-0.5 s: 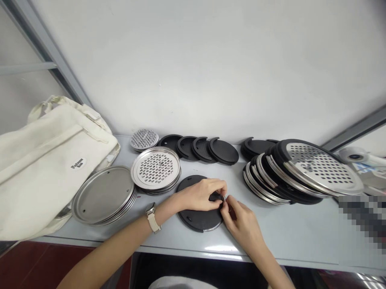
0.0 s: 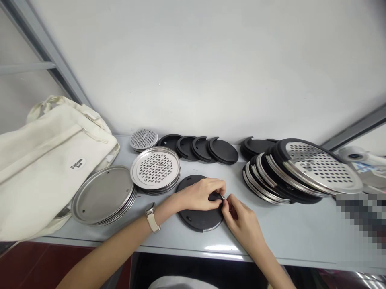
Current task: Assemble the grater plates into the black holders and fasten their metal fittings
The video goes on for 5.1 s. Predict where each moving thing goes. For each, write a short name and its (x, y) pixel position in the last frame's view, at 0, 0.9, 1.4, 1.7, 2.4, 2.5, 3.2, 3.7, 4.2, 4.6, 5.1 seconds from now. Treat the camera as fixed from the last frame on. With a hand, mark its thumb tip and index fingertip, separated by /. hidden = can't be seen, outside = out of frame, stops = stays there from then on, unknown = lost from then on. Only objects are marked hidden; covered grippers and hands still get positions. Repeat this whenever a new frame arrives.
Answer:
small metal clip fitting: (224, 197) (223, 197) (223, 197) (224, 197) (223, 197) (224, 197) (227, 192) (233, 191) (227, 190) (226, 191) (224, 195)
right hand: (224, 204)/(229, 213) (224, 204)/(228, 213) (224, 205)/(228, 214) (224, 205)/(228, 214) (223, 203)/(228, 212) (223, 203)/(227, 210) (229, 200)/(229, 206) (237, 199)/(229, 194) (235, 199)/(230, 195) (231, 199)/(229, 200) (227, 198)/(231, 209)

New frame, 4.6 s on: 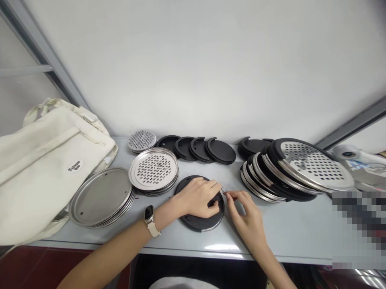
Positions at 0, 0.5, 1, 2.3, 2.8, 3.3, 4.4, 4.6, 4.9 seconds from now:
small metal clip fitting: (224, 191) (222, 195) (223, 195) (222, 201) (223, 192) (223, 193) (222, 196) stops
right hand: (229, 198)/(226, 199) (224, 197)/(228, 208) (224, 198)/(227, 208) (222, 203)/(229, 214) (225, 198)/(229, 208) (225, 199)/(226, 207) (222, 202)/(227, 210) stops

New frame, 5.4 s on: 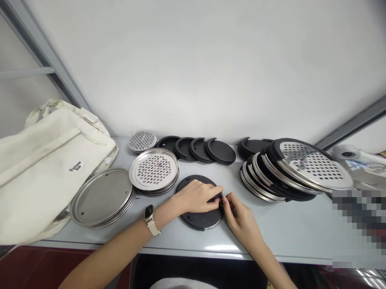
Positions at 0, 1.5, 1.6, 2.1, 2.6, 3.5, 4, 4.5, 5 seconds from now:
small metal clip fitting: (223, 196) (223, 195) (224, 195) (222, 195) (222, 193) (223, 194) (222, 193) (226, 193) (228, 188)
left hand: (218, 199)/(216, 196) (219, 198)/(225, 189) (220, 199)/(224, 191) (219, 197)/(220, 192) (218, 195)/(218, 193) (217, 192)/(219, 191) (216, 192)/(220, 190) (219, 197)/(215, 190) (220, 198)/(219, 193)
right hand: (223, 201)/(227, 210) (226, 200)/(229, 208) (226, 200)/(228, 208) (224, 200)/(227, 208) (223, 199)/(223, 205) (226, 198)/(226, 207) (223, 197)/(224, 202) (225, 197)/(226, 202) (234, 189)/(232, 194)

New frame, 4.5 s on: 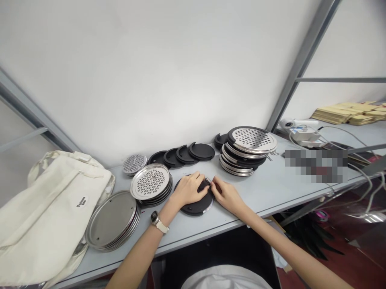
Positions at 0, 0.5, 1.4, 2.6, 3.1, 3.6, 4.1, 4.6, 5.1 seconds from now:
left hand: (207, 186)/(203, 182) (208, 186)/(207, 183) (208, 187)/(212, 182) (208, 187)/(210, 180) (208, 187)/(207, 183) (208, 187)/(206, 184) (208, 187)/(208, 181) stops
right hand: (212, 184)/(214, 189) (216, 176)/(217, 181) (216, 177)/(218, 181) (211, 182)/(215, 188) (211, 181)/(215, 188) (210, 183)/(215, 190) (211, 183)/(214, 190) stops

